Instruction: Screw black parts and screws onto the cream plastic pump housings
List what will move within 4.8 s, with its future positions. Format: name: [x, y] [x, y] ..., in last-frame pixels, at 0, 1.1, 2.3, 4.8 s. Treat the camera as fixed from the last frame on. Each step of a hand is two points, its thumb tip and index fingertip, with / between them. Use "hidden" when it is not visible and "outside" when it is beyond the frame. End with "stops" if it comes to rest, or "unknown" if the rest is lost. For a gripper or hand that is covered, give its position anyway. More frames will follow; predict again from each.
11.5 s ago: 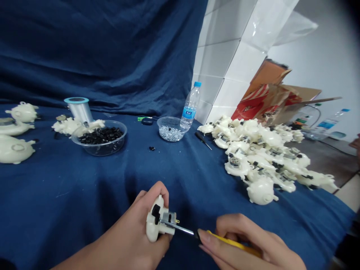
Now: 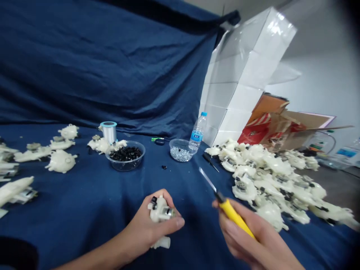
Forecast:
yellow-handled screwdriver: [228, 208] [205, 178] [209, 177] [301, 217]
cream pump housing with motor: [160, 214] [178, 195] [183, 199] hidden
cream pump housing with motor: [270, 217] [270, 217] [270, 217] [264, 209]
left hand: [186, 219]/[171, 211] [165, 181]/[173, 183] [163, 194]/[170, 191] [133, 148]/[133, 144]
right hand: [217, 211]/[211, 210] [184, 185]/[200, 188] [190, 186]/[203, 186] [258, 215]/[266, 209]

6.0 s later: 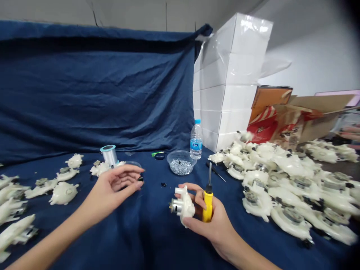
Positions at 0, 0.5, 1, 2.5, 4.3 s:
yellow-handled screwdriver: [208, 201] [207, 206] [197, 203] [193, 208] [182, 153]
cream pump housing with motor: [184, 206] [181, 214] [181, 223] [183, 237] hidden
small black plastic part: [141, 179] [161, 209] [158, 205] hidden hidden
left hand: [142, 181]/[142, 175] [164, 216]/[163, 206] [161, 208]/[160, 201] unknown
right hand: [183, 220]/[203, 209] [181, 240]/[199, 215] [186, 221]/[194, 211] [175, 217]/[192, 225] [177, 159]/[179, 156]

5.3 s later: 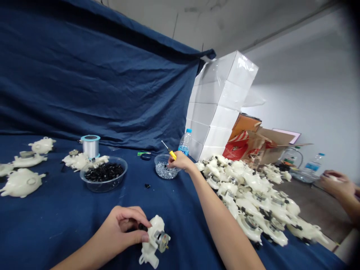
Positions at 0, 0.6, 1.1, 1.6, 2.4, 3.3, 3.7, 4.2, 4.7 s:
yellow-handled screwdriver: [173, 155] [182, 200] [184, 200] [181, 211] [177, 211] [174, 211] [176, 214] stops
small silver screw: hidden [178, 213] [168, 220] [152, 233] [147, 234] stops
left hand: [150, 238]/[150, 228] [149, 237]/[150, 228] [147, 241]/[149, 228] [147, 239]/[151, 226] [149, 240]/[149, 232] [148, 238]/[149, 241] [150, 238]/[152, 237] [146, 236]/[159, 226] [140, 238]/[148, 239]
right hand: [164, 160]/[165, 158] [172, 210]/[175, 209] [173, 210]/[177, 211] [150, 234]/[181, 228] [145, 232]/[175, 225] [145, 232]/[176, 221] [145, 234]/[176, 228] [145, 231]/[176, 229] [146, 230]/[176, 228]

